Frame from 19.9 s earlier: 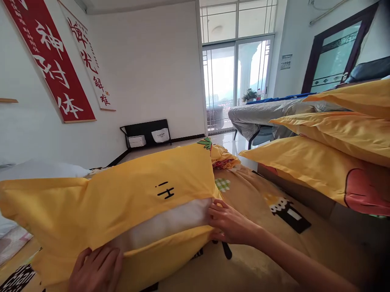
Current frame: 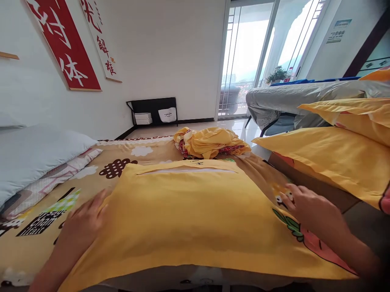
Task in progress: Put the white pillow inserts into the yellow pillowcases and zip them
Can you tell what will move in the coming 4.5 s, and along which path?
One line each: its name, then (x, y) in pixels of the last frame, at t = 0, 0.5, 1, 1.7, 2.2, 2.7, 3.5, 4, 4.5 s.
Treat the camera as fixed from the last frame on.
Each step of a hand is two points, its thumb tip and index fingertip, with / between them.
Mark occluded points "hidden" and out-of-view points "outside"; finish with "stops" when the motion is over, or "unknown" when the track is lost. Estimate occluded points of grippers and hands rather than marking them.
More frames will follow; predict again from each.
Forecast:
yellow pillowcase with white insert: (192, 219) (188, 221) (183, 218) (191, 216) (190, 214) (190, 219) (191, 218) (184, 216) (185, 211)
left hand: (99, 215)/(101, 203) (156, 177)/(157, 171) (139, 191)/(129, 183) (134, 193)/(132, 183) (134, 194)/(135, 184) (133, 197)/(133, 185) (133, 197)/(137, 185) (133, 196)/(135, 185) (148, 175)/(155, 167)

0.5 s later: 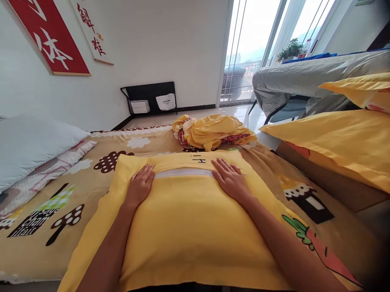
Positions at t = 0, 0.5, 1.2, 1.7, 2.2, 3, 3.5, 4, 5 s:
yellow pillowcase with white insert: (189, 219) (184, 216) (192, 213) (192, 211) (191, 215) (192, 215) (185, 213) (186, 209) (187, 210)
left hand: (153, 172)/(155, 166) (134, 189)/(124, 179) (129, 191)/(127, 179) (129, 192)/(131, 180) (129, 194)/(129, 181) (129, 194)/(133, 181) (129, 193)/(131, 180) (142, 172)/(151, 162) (157, 168)/(161, 170)
right hand: (215, 171)/(213, 162) (214, 169)/(215, 169) (144, 191)/(136, 178) (138, 187)/(135, 185) (135, 182)/(137, 182) (135, 180)/(137, 178) (171, 170)/(171, 169) (166, 166)/(165, 162) (174, 169)/(174, 171)

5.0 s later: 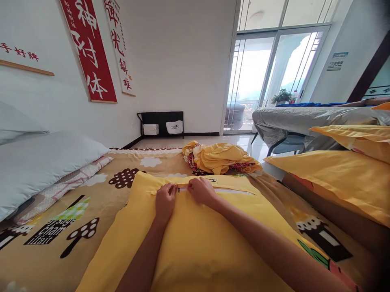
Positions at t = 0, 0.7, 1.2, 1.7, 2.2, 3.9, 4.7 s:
right hand: (190, 188)/(189, 191) (195, 192)/(193, 195) (196, 191)/(196, 196) (193, 197)/(190, 194) (209, 198)/(217, 194) unknown

